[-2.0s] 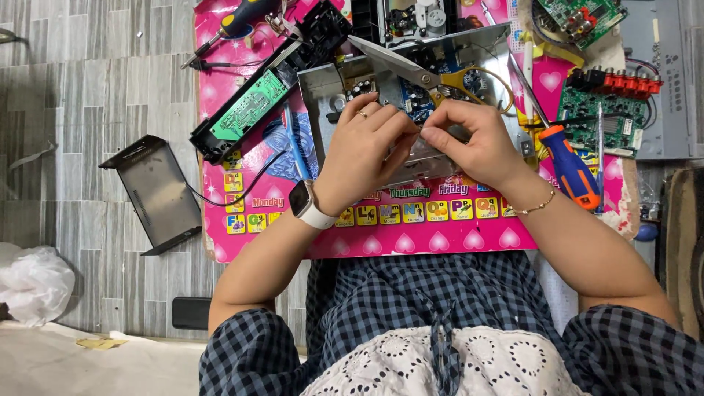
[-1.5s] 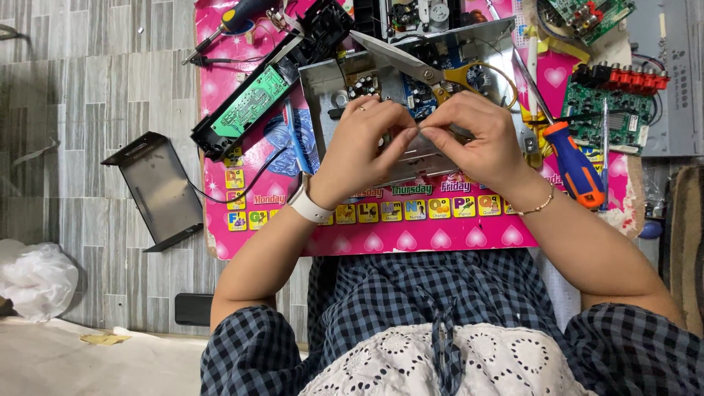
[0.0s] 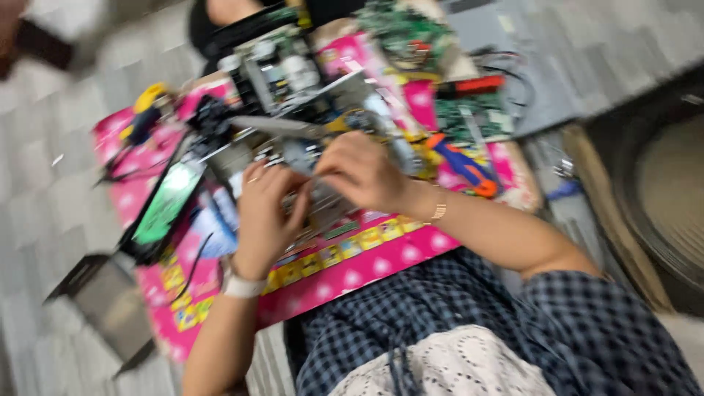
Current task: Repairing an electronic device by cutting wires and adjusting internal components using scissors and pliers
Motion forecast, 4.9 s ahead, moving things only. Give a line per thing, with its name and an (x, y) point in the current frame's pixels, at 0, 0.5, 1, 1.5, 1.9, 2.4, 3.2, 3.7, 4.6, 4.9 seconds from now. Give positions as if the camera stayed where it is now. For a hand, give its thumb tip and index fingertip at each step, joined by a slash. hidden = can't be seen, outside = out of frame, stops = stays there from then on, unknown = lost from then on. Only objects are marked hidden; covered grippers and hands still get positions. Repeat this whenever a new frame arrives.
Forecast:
thin bare wire: (311, 178) (309, 183) (315, 188) (310, 186) (311, 192) (306, 194) (310, 194) stops
right hand: (320, 177)/(316, 171) (322, 188)/(312, 161) (317, 187)/(318, 185) (316, 186)/(316, 176) (311, 189)/(313, 189) (306, 195)/(311, 195) (311, 196)/(314, 193) (313, 192)/(314, 190) (314, 184)/(320, 190) (316, 185)/(318, 187)

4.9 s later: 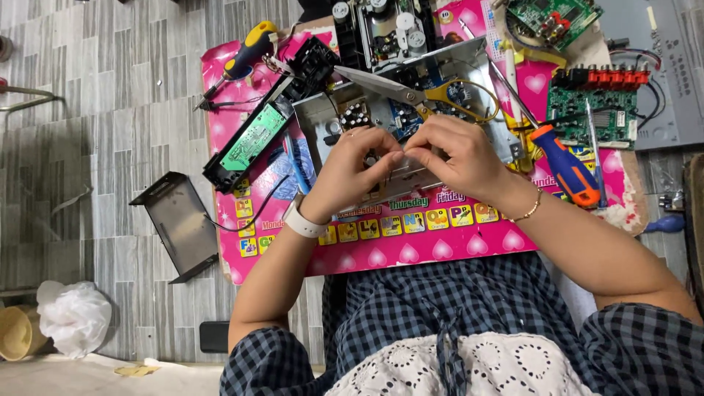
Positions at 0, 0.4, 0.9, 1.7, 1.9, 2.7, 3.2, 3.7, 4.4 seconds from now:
left hand: (399, 155)/(396, 158) (398, 158)/(400, 162) (397, 150)/(396, 153) (398, 154)/(394, 155) (400, 152)/(397, 152) (403, 149)/(401, 149) (397, 145)/(392, 146) (393, 140)/(388, 143) (398, 148)/(394, 150)
right hand: (410, 147)/(411, 150) (411, 149)/(409, 153) (403, 158)/(410, 146) (409, 148)/(408, 149) (412, 148)/(412, 147) (414, 139)/(417, 144) (420, 134)/(422, 138) (418, 139)/(419, 139) (406, 145)/(409, 146)

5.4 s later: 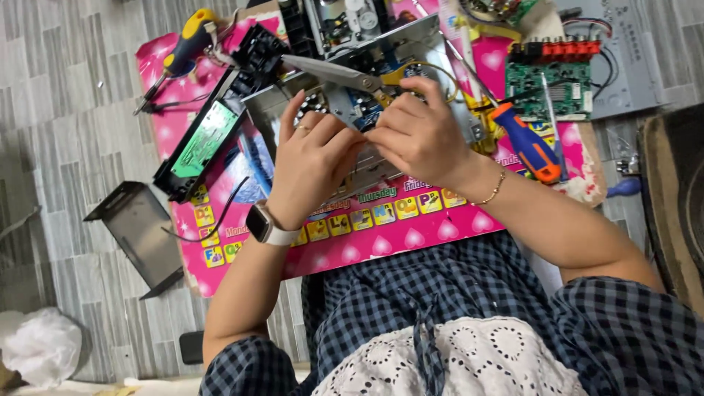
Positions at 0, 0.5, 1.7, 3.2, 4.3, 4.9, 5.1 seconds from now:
thin bare wire: (364, 136) (368, 138) (376, 120) (348, 165) (369, 141) (366, 131) (368, 128)
left hand: (366, 132)/(356, 140) (360, 138)/(356, 143) (341, 133)/(350, 133) (280, 107)/(289, 99) (355, 138)/(355, 138) (347, 131)/(346, 131) (348, 128)/(344, 129)
right hand: (368, 134)/(373, 136) (370, 128)/(379, 135) (392, 120)/(403, 122) (366, 151)/(378, 157) (373, 136)/(375, 139) (398, 104)/(389, 135) (392, 122)/(388, 139)

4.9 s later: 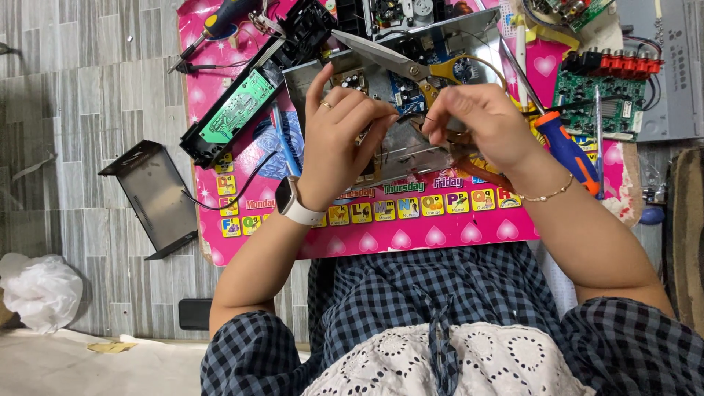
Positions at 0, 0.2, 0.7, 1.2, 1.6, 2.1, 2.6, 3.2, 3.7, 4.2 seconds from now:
right hand: (447, 94)/(430, 126) (436, 113)/(429, 130) (431, 113)/(432, 107) (433, 113)/(433, 118) (464, 79)/(434, 106) (430, 113)/(425, 116) (427, 116)/(428, 108) (448, 91)/(428, 107) (431, 110)/(433, 113) (429, 113)/(431, 107)

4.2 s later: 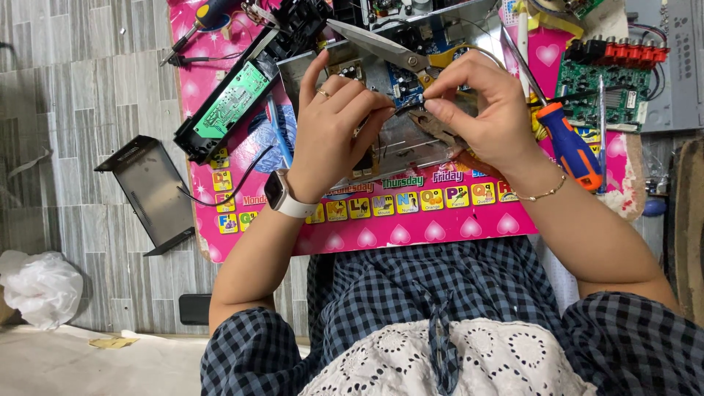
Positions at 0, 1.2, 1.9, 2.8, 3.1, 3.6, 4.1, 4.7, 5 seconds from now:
thin bare wire: (409, 107) (410, 105) (417, 104) (413, 96) (415, 94) (407, 96) (415, 95) (413, 93) (412, 89)
left hand: (389, 108)/(386, 106) (389, 105)/(387, 104) (395, 107)/(390, 107) (384, 102)/(383, 101) (383, 99)/(380, 99) (381, 98)/(381, 96) stops
right hand: (429, 105)/(431, 99) (432, 106)/(438, 97) (454, 78)/(444, 108) (442, 88)/(442, 88) (449, 84)/(448, 72) (449, 76)/(425, 97) (444, 85)/(444, 93) (447, 84)/(451, 81) (453, 81)/(456, 60)

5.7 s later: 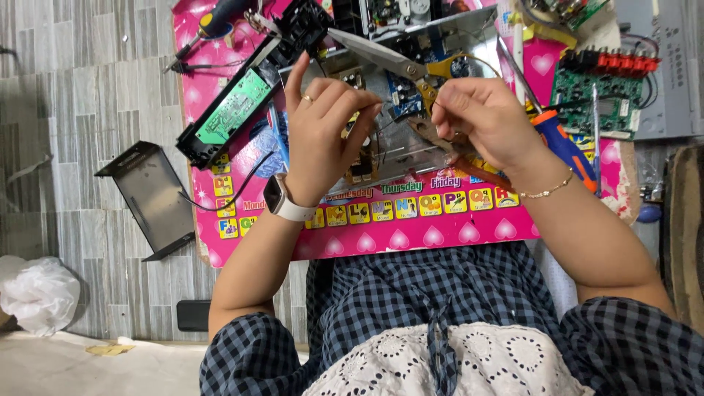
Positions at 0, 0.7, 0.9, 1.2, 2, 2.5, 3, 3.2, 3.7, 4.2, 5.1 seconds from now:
left hand: (376, 103)/(375, 101) (383, 106)/(378, 110) (382, 106)/(378, 110) (382, 106)/(377, 110) (386, 114)/(385, 111) (384, 113)/(381, 110) (380, 114)/(378, 113) (379, 113)/(376, 114) (378, 104)/(375, 104) (377, 99)/(374, 100) (376, 107)/(374, 106)
right hand: (446, 93)/(438, 111) (444, 93)/(442, 103) (443, 97)/(442, 103) (443, 91)/(442, 93) (459, 82)/(442, 100) (433, 108)/(435, 109) (437, 107)/(441, 104) (438, 105)/(438, 105) (497, 65)/(461, 108) (457, 83)/(450, 125) (435, 107)/(433, 98)

